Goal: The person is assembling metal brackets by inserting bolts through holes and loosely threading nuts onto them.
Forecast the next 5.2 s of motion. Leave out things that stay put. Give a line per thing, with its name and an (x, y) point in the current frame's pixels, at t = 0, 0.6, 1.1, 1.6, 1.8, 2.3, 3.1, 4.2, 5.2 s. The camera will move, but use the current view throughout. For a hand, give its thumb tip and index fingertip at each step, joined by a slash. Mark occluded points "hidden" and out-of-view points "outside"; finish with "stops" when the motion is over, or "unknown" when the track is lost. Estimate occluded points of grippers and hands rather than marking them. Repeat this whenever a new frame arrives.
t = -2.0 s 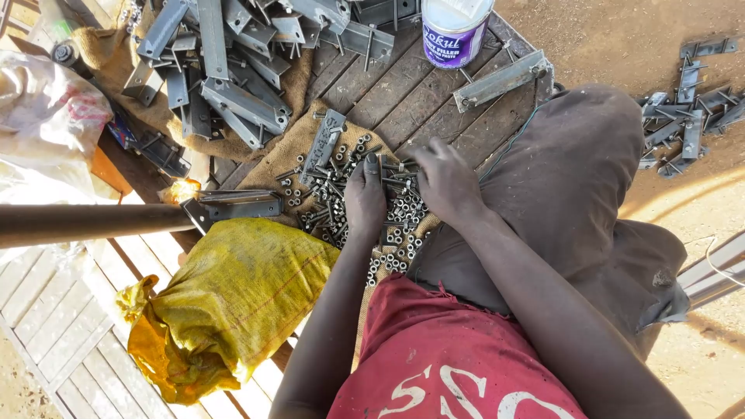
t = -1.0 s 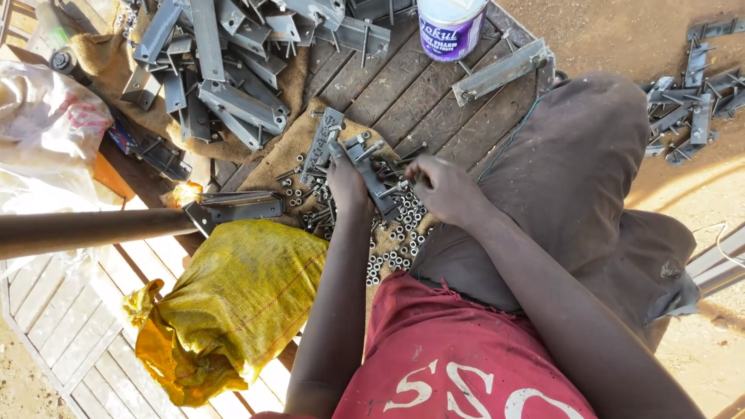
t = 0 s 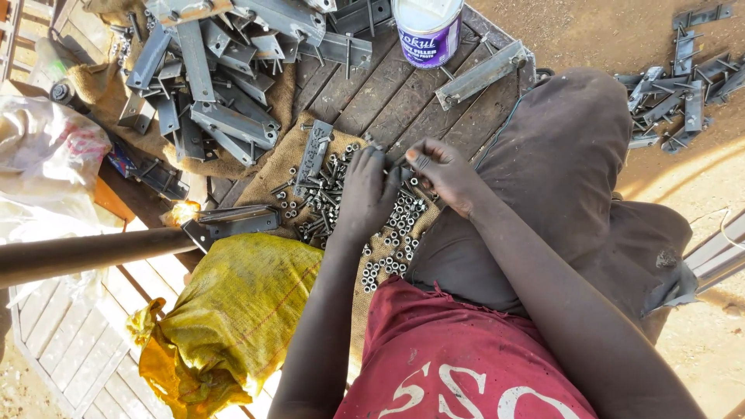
grey steel angle bracket with bolts: (384, 165) (389, 171) (394, 168) (395, 165) (393, 166) (397, 167) (389, 168) (391, 163) (388, 126)
left hand: (398, 171)/(391, 174) (389, 170)/(383, 176) (395, 159)/(396, 176) (397, 156)/(400, 174) (392, 161)/(396, 180) (402, 171)/(399, 185) (382, 162)/(389, 176) (395, 164)/(408, 170) (339, 71)/(361, 85)
right hand: (408, 153)/(410, 161) (417, 157)/(412, 146) (408, 165)/(403, 149) (411, 161)/(413, 146) (405, 167)/(408, 154) (412, 153)/(420, 174) (416, 167)/(402, 145) (428, 171)/(408, 156) (407, 173)/(408, 144)

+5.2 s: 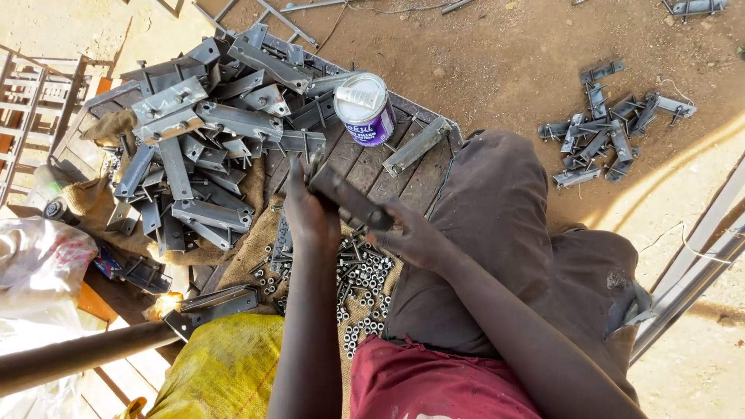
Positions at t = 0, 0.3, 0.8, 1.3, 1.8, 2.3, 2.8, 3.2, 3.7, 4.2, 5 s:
grey steel angle bracket with bolts: (349, 198) (448, 164) (576, 207) (622, 122) (682, 11) (682, 11) hidden hidden hidden hidden hidden
steel angle bracket with handwritten marking: (283, 239) (283, 239) (283, 239) (283, 239) (283, 239) (283, 239) (283, 239) (282, 233) (281, 226) (277, 218) (299, 225)
left hand: (293, 164)/(314, 172) (419, 130)/(430, 121) (576, 189)/(584, 193) (576, 188)/(585, 194) (567, 188)/(579, 192) (557, 174)/(566, 177) (332, 227)/(333, 226) (294, 237)/(273, 239) (297, 232)/(270, 236) (296, 224)/(272, 229) (269, 203)/(295, 206)
right hand: (365, 236)/(366, 211) (470, 195)/(465, 185) (571, 203)/(567, 210) (557, 213)/(553, 218) (670, 90)/(660, 88) (573, 188)/(575, 182) (351, 193)/(346, 188) (379, 225)/(369, 217) (370, 230)/(371, 218) (376, 211)/(374, 204) (384, 225)/(385, 216)

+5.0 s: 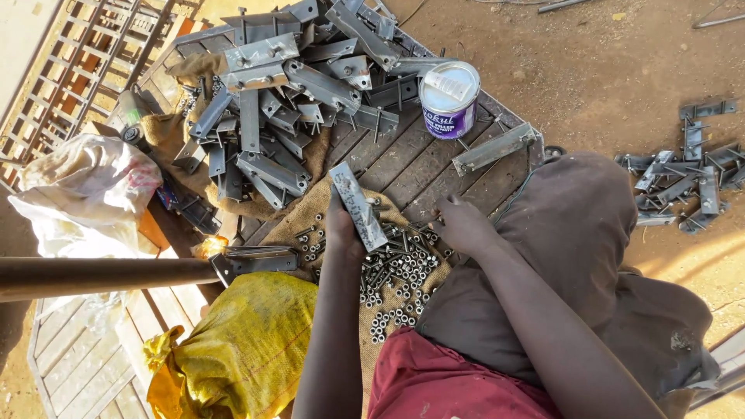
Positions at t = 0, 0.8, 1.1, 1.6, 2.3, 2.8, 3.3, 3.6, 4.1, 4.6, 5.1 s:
steel angle bracket with handwritten marking: (357, 206) (367, 201) (373, 205) (378, 215) (368, 220) (381, 219) (389, 229) (422, 226) (429, 226) (418, 232) (418, 236)
steel bolt: hidden (388, 202) (391, 208) (379, 219) (361, 236) (384, 241) hidden hidden hidden hidden hidden
small steel hex nut: hidden hidden hidden hidden hidden (424, 218) (429, 200) (432, 189) (439, 184) (437, 192) (436, 196)
left hand: (334, 177)/(357, 186) (340, 171)/(357, 177) (344, 185)/(364, 185) (355, 186)/(375, 194) (330, 191)/(368, 204) (349, 185)/(392, 178) (353, 184)/(385, 198) (391, 187)/(417, 190) (411, 195)/(423, 200) (406, 205)/(414, 208) (417, 211)/(422, 212)
right hand: (436, 224)/(438, 215) (419, 248)/(399, 261) (421, 245)/(405, 261) (415, 257)/(416, 256) (417, 261)/(417, 255) (418, 229)/(413, 214) (427, 205)/(424, 203) (433, 194)/(434, 186) (439, 191)/(446, 185) (439, 200)/(439, 187) (444, 187)/(442, 208)

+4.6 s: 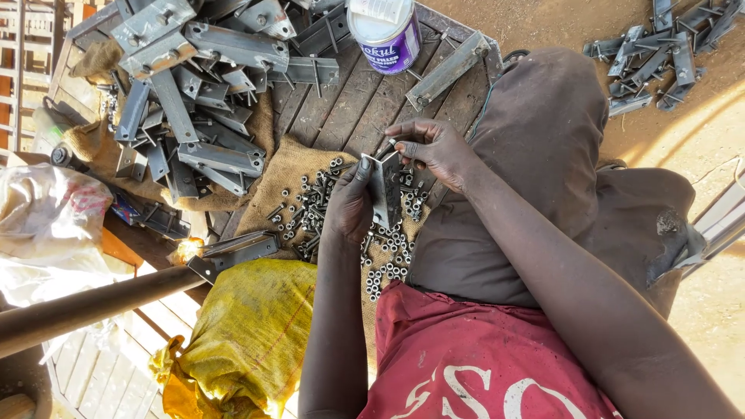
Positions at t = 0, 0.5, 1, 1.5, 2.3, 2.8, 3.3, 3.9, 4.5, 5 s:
steel angle bracket with handwritten marking: (383, 189) (383, 194) (378, 192) (381, 194) (376, 192) (378, 190) (350, 165) (380, 159) (401, 164) (378, 177)
small steel hex nut: (392, 142) (392, 146) (392, 150) hidden hidden (388, 153) (335, 120) hidden hidden hidden
left hand: (364, 163)/(373, 164) (375, 167)/(381, 167) (360, 163)/(369, 166) (365, 164)/(374, 172) (352, 160)/(369, 160) (347, 156)/(367, 156) (300, 142)/(330, 141) (361, 156)/(367, 178) (390, 147)/(399, 128) (340, 143)/(379, 154)
right hand: (397, 149)/(394, 135) (399, 134)/(403, 158) (407, 160)/(390, 134) (397, 166)/(400, 159) (399, 145)/(412, 163) (387, 164)/(384, 155) (393, 176)/(401, 183) (394, 140)/(395, 166) (410, 124)/(408, 141) (422, 138)/(417, 129)

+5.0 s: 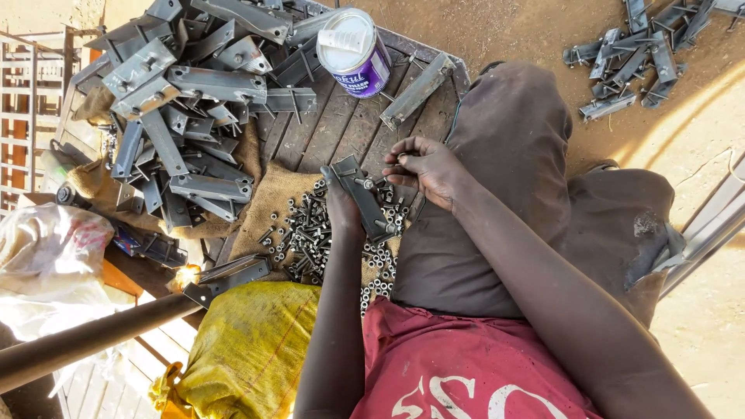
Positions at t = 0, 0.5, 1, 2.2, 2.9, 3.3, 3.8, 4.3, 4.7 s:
steel angle bracket with handwritten marking: (362, 198) (376, 201) (376, 200) (372, 177) (368, 176) (373, 176) (356, 176) stops
left hand: (322, 169)/(362, 176) (345, 174)/(372, 172) (350, 177)/(366, 178) (360, 170)/(381, 174) (361, 174)/(375, 175) (364, 174)/(380, 173) (346, 173)/(363, 179) stops
right hand: (401, 159)/(395, 150) (400, 158)/(398, 146) (394, 161)/(384, 152) (391, 162)/(394, 155) (392, 168)/(388, 153) (391, 148)/(395, 171) (396, 175)/(371, 157) (394, 178)/(381, 165) (392, 172)/(378, 160)

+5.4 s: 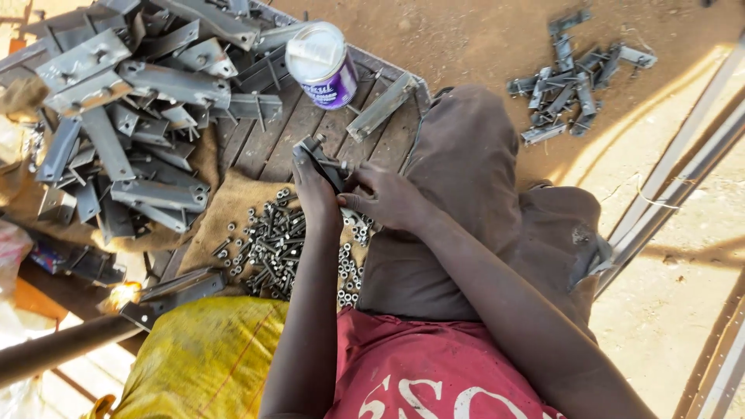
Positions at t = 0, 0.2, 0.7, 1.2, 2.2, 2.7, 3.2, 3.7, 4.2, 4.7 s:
steel angle bracket with handwritten marking: (325, 166) (376, 158) (568, 151) (671, 16) hidden hidden hidden hidden hidden hidden
left hand: (295, 153)/(311, 147) (338, 110)/(355, 114) (490, 150)/(502, 151) (479, 153)/(482, 154) (270, 211)/(284, 215) (312, 195)/(322, 202) (194, 223)/(204, 223) (189, 184)/(162, 212) (184, 186)/(166, 222) (186, 188)/(164, 213)
right hand: (341, 199)/(348, 191) (378, 168)/(384, 179) (570, 155)/(569, 163) (595, 95)/(590, 100) (343, 212)/(347, 188) (350, 213)/(355, 199) (340, 211)/(354, 207) (344, 230)/(359, 226) (349, 227)/(345, 215) (343, 227)/(353, 221)

